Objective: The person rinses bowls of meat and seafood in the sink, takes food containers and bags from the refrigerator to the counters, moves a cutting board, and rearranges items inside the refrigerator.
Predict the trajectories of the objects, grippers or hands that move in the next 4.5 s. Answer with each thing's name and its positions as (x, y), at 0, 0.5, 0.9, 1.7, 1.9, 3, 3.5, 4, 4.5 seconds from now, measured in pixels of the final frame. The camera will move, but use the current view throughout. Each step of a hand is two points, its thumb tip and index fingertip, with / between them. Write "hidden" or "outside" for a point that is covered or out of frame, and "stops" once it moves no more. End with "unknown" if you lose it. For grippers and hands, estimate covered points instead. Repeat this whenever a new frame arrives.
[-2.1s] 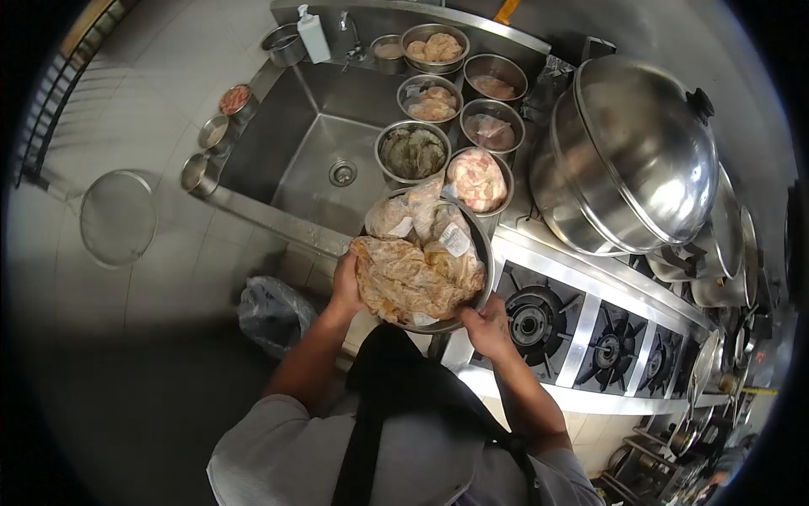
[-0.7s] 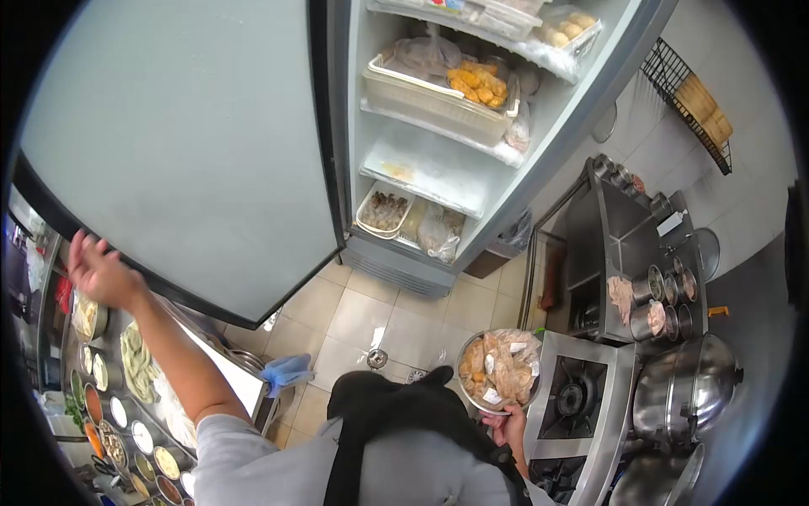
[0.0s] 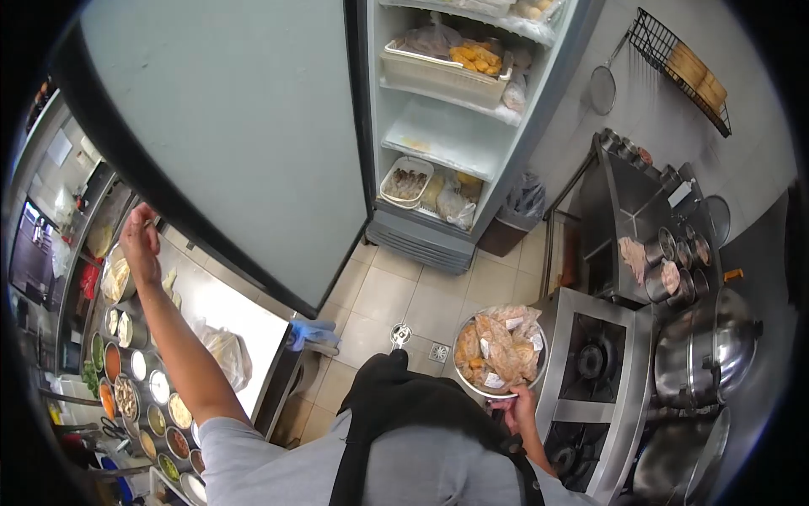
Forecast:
metal bowl of bagged meat: (501, 352) (495, 399) (467, 332) (296, 140) (291, 88) (321, 56) (321, 56) hidden hidden
gray refrigerator door: (234, 133) (452, 115) (113, 214) stops
left hand: (136, 212)/(148, 200) (492, 172)/(455, 117) (429, 221)/(438, 202) (225, 239)/(227, 241) (209, 240)/(212, 245) (209, 224)/(210, 230) (178, 197)/(177, 199) (119, 195)/(118, 196) (112, 232)/(113, 237)
right hand: (514, 389)/(506, 379) (510, 428)/(502, 426) (484, 360)/(485, 360) (319, 146)/(315, 154) (304, 99)/(300, 103) (296, 99)/(298, 104) (214, 149)/(217, 153) (156, 185)/(159, 186) (133, 248)/(137, 251)

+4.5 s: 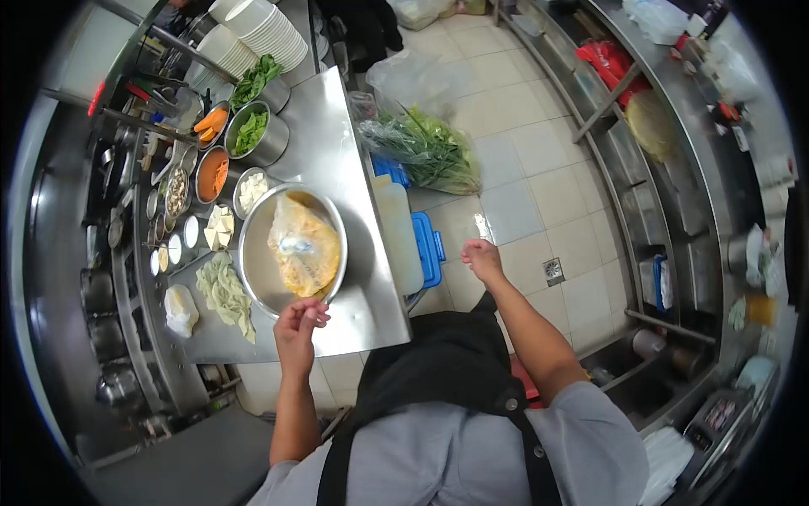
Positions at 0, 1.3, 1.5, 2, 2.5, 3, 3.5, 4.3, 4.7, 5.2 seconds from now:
white cutting board: (398, 234) (405, 232) (410, 229) (414, 225) (408, 222) (402, 225) (427, 197) (540, 171) (530, 223) (458, 391)
stack of metal mixing bowls: hidden (375, 234) (365, 243) (371, 203) (371, 203) (371, 203) (388, 237) (389, 214) (389, 214) hidden
left hand: (315, 311)/(315, 301) (366, 261)/(364, 254) (364, 269)/(367, 264) (365, 192)/(371, 197) (313, 203)/(309, 203) (424, 180)/(425, 184) (377, 269)/(378, 263) (412, 230)/(428, 227) (482, 275)/(475, 286) (470, 405)/(460, 377)
right hand: (464, 248)/(465, 247) (437, 247)/(439, 246) (443, 242)/(445, 243) (443, 239)/(442, 243) (441, 235)/(443, 244) (438, 241)/(439, 245) (465, 202)/(459, 201) (556, 150)/(552, 145) (559, 203)/(550, 194) (503, 432)/(473, 423)

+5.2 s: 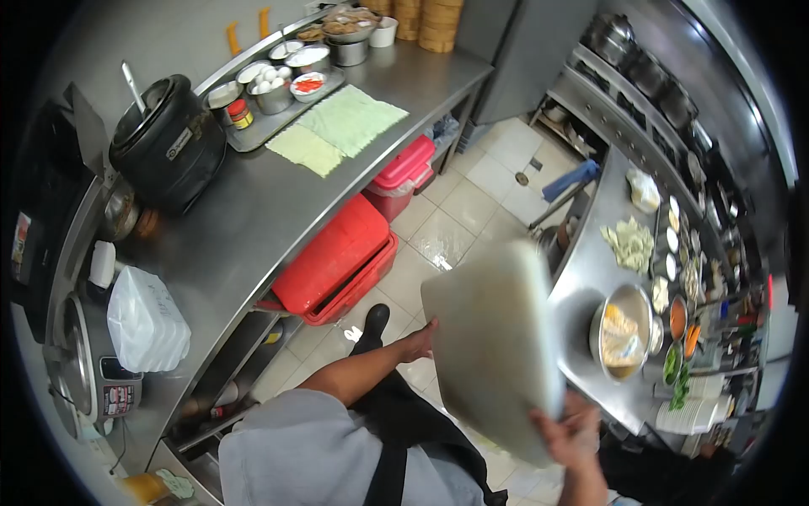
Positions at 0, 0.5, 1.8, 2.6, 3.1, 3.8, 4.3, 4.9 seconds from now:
white cutting board: (493, 352) (371, 168) (345, 140) stops
stack of metal mixing bowls: hidden hidden hidden (558, 383) (547, 374) (533, 370) (543, 384) hidden
small empty steel bowl: hidden hidden hidden hidden (581, 403) (554, 439) (534, 462) (476, 351)
left hand: (438, 320)/(449, 327) (295, 178)/(302, 180) (328, 197)/(325, 182) (484, 377)/(478, 368) (541, 367)/(540, 367) (532, 369)/(530, 370) (549, 374)/(538, 382) (467, 340)/(465, 336)
right hand: (536, 413)/(548, 395) (449, 135)/(465, 149) (391, 236)/(390, 234) (562, 397)/(556, 401) (573, 400)/(563, 400) (572, 371)/(578, 371) (530, 478)/(528, 479) (493, 361)/(490, 365)

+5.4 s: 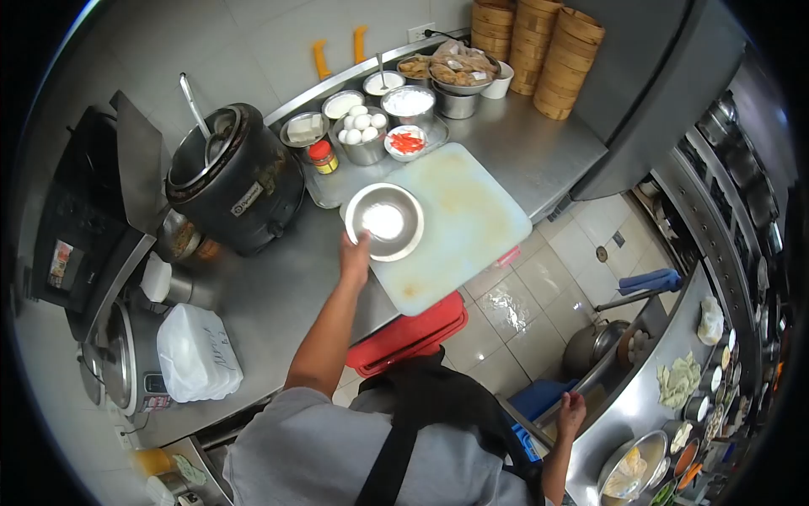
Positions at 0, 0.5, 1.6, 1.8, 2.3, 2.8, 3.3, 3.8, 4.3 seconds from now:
gray refrigerator door: (664, 108) (664, 108) (664, 108) (664, 108) (645, 51) (627, 43) (706, 105) (716, 170) (687, 192)
small empty steel bowl: (384, 221) (334, 181) hidden hidden hidden hidden hidden hidden hidden
left hand: (367, 233)/(361, 228) (332, 194)/(322, 205) (658, 202)/(655, 197) (679, 186)/(679, 181) (670, 159)/(665, 157) (660, 161)/(654, 159) (679, 188)/(671, 190) (668, 209)/(661, 221) (650, 211)/(644, 224)
right hand: (567, 396)/(571, 394) (608, 370)/(609, 371) (696, 267)/(698, 269) (705, 248)/(710, 250) (702, 247)/(703, 258) (715, 177)/(713, 178) (702, 139)/(698, 136) (694, 116)/(688, 113) (671, 130)/(664, 128)

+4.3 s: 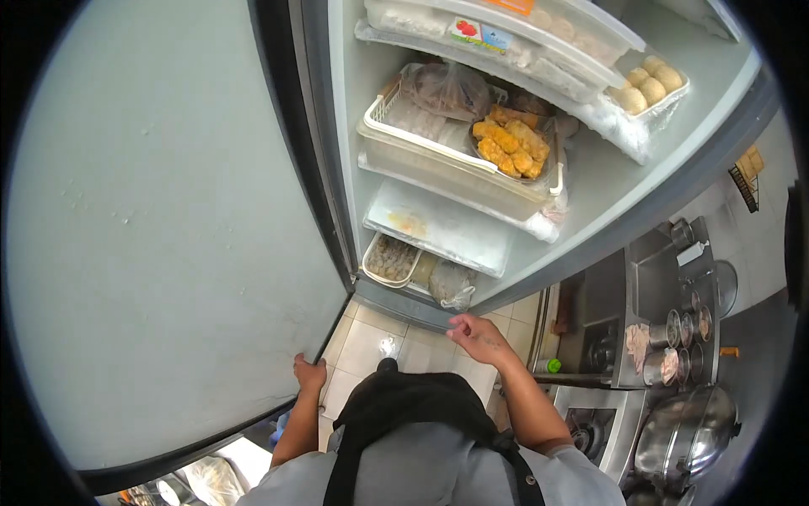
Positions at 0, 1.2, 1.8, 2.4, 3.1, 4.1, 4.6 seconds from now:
gray refrigerator door: (158, 253) (174, 264) stops
white basket of shrimp: (393, 258) (393, 257) (445, 339) (445, 251) (450, 231) stops
white tray of yellow rolls: hidden hidden (391, 261) (378, 290) (359, 405) (268, 481) (239, 461)
clear plastic cover sheet: hidden hidden (391, 260) (379, 291) (359, 408) (268, 460) (274, 458)
left hand: (324, 361)/(299, 355) (374, 358)/(373, 360) (385, 280)/(385, 281) (373, 317)/(375, 315) (357, 452)/(356, 440) outside (266, 500)/(267, 491)
right hand: (453, 334)/(456, 323) (406, 271)/(407, 271) (474, 372)/(473, 365) (467, 290)/(468, 281) (392, 387)/(384, 366) (266, 442)/(265, 433) (281, 453)/(276, 437)

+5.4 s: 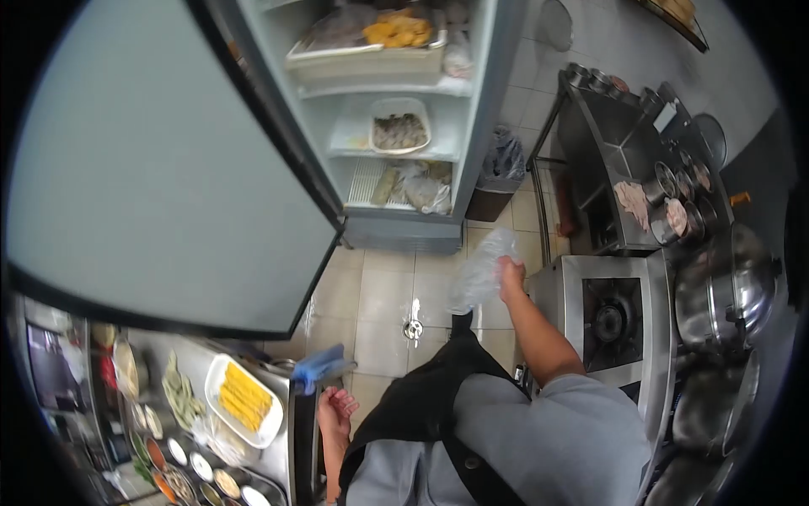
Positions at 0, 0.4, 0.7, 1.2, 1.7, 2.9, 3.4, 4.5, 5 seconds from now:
clear plastic cover sheet: (484, 269) (526, 175) (526, 126) hidden hidden hidden hidden hidden hidden
white tray of round buns: hidden hidden hidden outside outside (482, 83) (345, 159) (355, 145) (353, 145)
left hand: (327, 389)/(335, 391) (370, 286)/(371, 291) (381, 233)/(379, 240) (356, 43)/(353, 45) outside (429, 107)/(443, 88) (344, 167)/(339, 165) (352, 145)/(336, 137) (341, 154)/(336, 151)
right hand: (500, 257)/(502, 257) (531, 168)/(539, 170) (525, 135)/(537, 136) (591, 76)/(595, 78) outside (490, 93)/(508, 91) (421, 177)/(432, 162) outside outside

